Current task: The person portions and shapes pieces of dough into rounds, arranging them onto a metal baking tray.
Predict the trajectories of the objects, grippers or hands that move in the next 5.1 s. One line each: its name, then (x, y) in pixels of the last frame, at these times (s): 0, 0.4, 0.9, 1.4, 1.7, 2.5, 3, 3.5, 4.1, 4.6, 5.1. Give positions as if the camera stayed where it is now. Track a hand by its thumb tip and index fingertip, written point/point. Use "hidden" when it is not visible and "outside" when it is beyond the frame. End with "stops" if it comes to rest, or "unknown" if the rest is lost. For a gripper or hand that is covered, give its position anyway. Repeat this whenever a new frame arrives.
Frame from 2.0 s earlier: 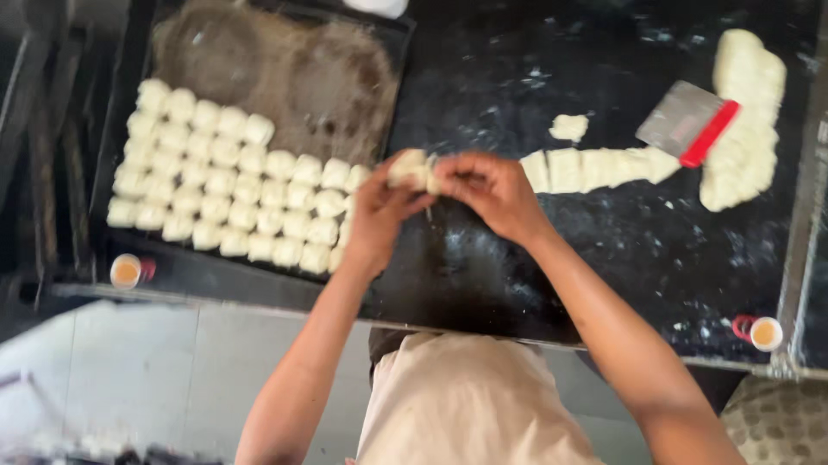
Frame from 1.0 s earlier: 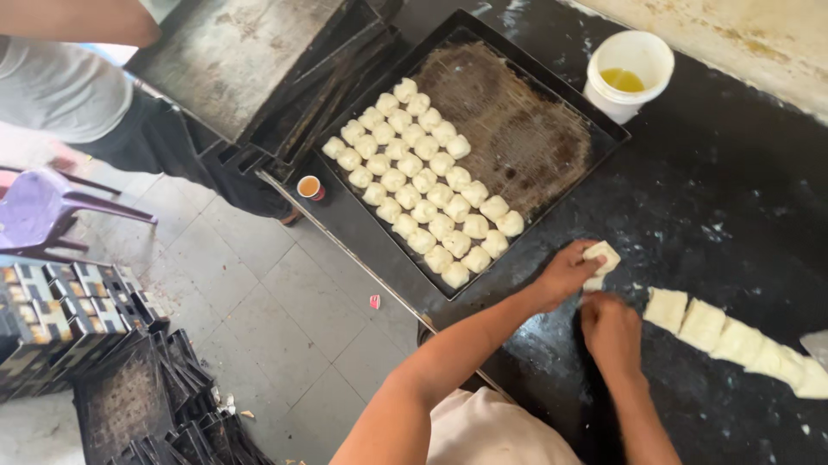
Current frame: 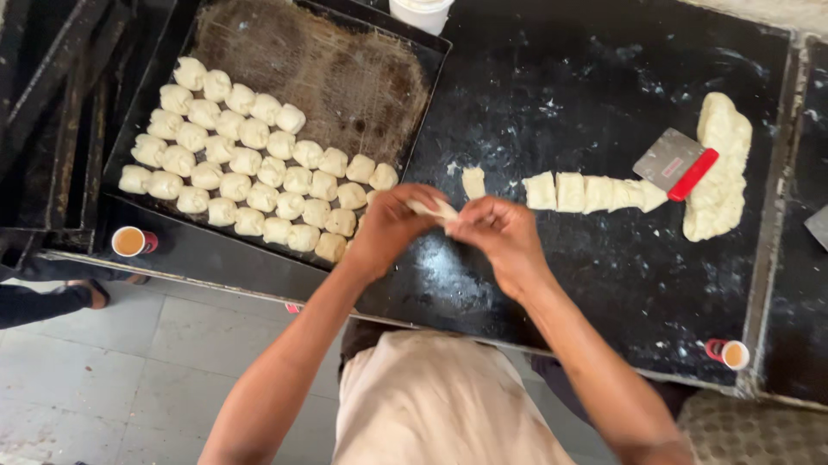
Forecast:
small dough piece: (433, 211) (430, 228) (382, 188) (341, 128) stops
small dough piece: (540, 191) (540, 191) (540, 191) (540, 191) (555, 182) (501, 136) (534, 184) (494, 187) (444, 192) (397, 215) (374, 150)
left hand: (437, 219)/(436, 203) (419, 224)/(422, 223) (346, 193)/(363, 173) (313, 137)/(311, 112) (379, 178)/(383, 157) (494, 136)/(498, 120) (523, 181)/(529, 169) (498, 190)/(510, 176) (442, 197)/(442, 159) (390, 228)/(405, 183) (308, 181)/(274, 135)
right hand: (456, 227)/(462, 223) (437, 216)/(433, 201) (361, 192)/(364, 167) (370, 145)/(364, 130) (550, 203)/(549, 176) (507, 164)/(510, 159) (537, 188)/(549, 178) (511, 195)/(513, 185) (459, 224)/(454, 201) (395, 220)/(389, 183) (381, 157)/(371, 127)

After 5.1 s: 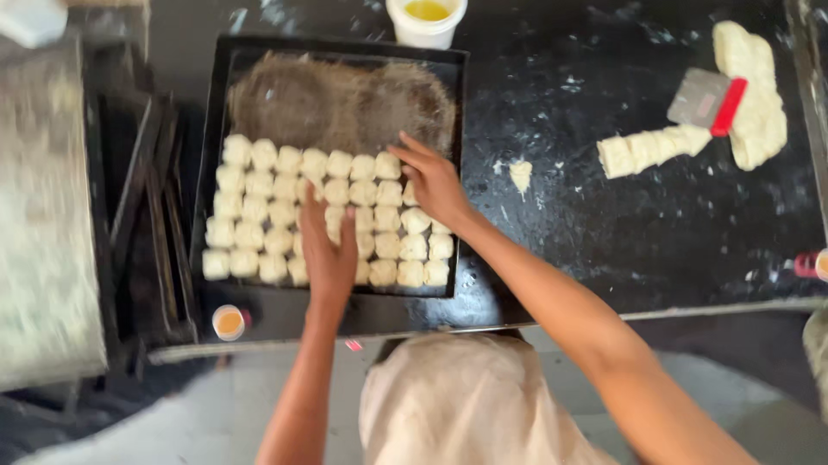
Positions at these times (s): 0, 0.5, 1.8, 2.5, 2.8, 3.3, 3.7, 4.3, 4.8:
small dough piece: (615, 158) (632, 127) (542, 140) (541, 190) (495, 207) (444, 248) (405, 165) stops
small dough piece: (642, 150) (642, 150) (642, 150) (642, 150) (642, 150) (642, 150) (642, 150) (650, 143) (579, 196)
tiny dough scrap: (520, 174) (585, 153) hidden hidden (544, 170) (544, 170) (544, 170) (633, 155) (675, 197)
left hand: (352, 214)/(308, 182) (455, 203)/(459, 185) (543, 149)/(534, 133) (535, 196)/(539, 172) (514, 216)/(506, 195) (440, 268)/(460, 231) (354, 193)/(308, 147) (454, 179)/(438, 147) (580, 190)/(585, 176)
right hand: (404, 170)/(388, 146) (588, 164)/(595, 158) (562, 184)/(559, 178) (569, 201)/(571, 186) (528, 198)/(518, 184) (462, 245)/(455, 217) (410, 176)/(401, 155) (650, 163)/(651, 147) (658, 182)/(699, 173)

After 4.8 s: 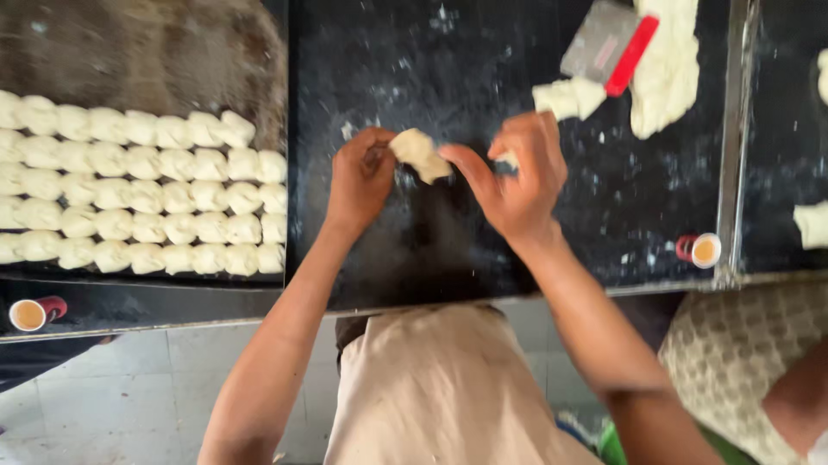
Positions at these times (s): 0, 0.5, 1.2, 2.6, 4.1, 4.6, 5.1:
small dough piece: (419, 154) (414, 157) (385, 159) (179, 188) (256, 131) stops
small dough piece: (554, 99) (554, 99) (554, 99) (554, 99) (344, 153) (356, 194) (351, 176)
tiny dough scrap: (507, 159) (457, 77) stops
left hand: (398, 152)/(404, 135) (410, 163)/(418, 135) (380, 164)/(386, 132) (121, 206)/(151, 151) (330, 166)/(326, 126) (334, 217)/(331, 177) (299, 204)/(288, 190)
right hand: (452, 151)/(492, 141) (431, 154)/(420, 135) (397, 165)/(379, 152) (142, 217)/(126, 150) (404, 181)/(391, 165) (345, 239)/(333, 202) (345, 265)/(347, 256)

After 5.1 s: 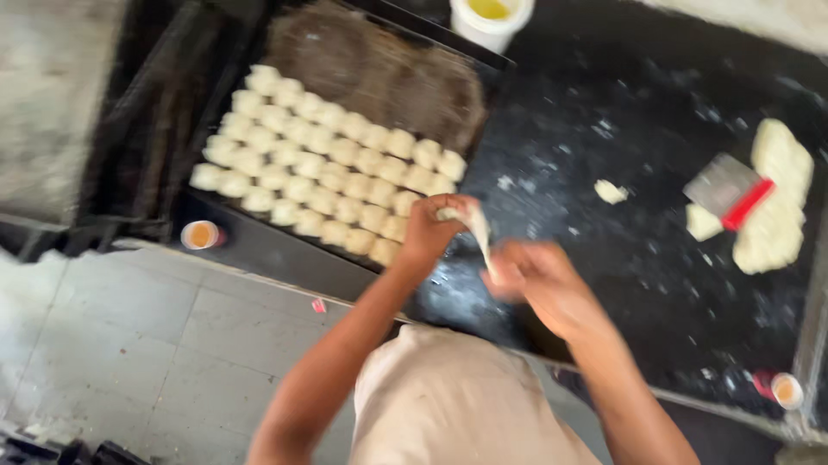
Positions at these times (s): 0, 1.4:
small dough piece: (474, 226) (422, 201)
left hand: (469, 222)/(468, 208) (364, 204)/(379, 175)
right hand: (499, 279)/(499, 275) (379, 195)/(372, 170)

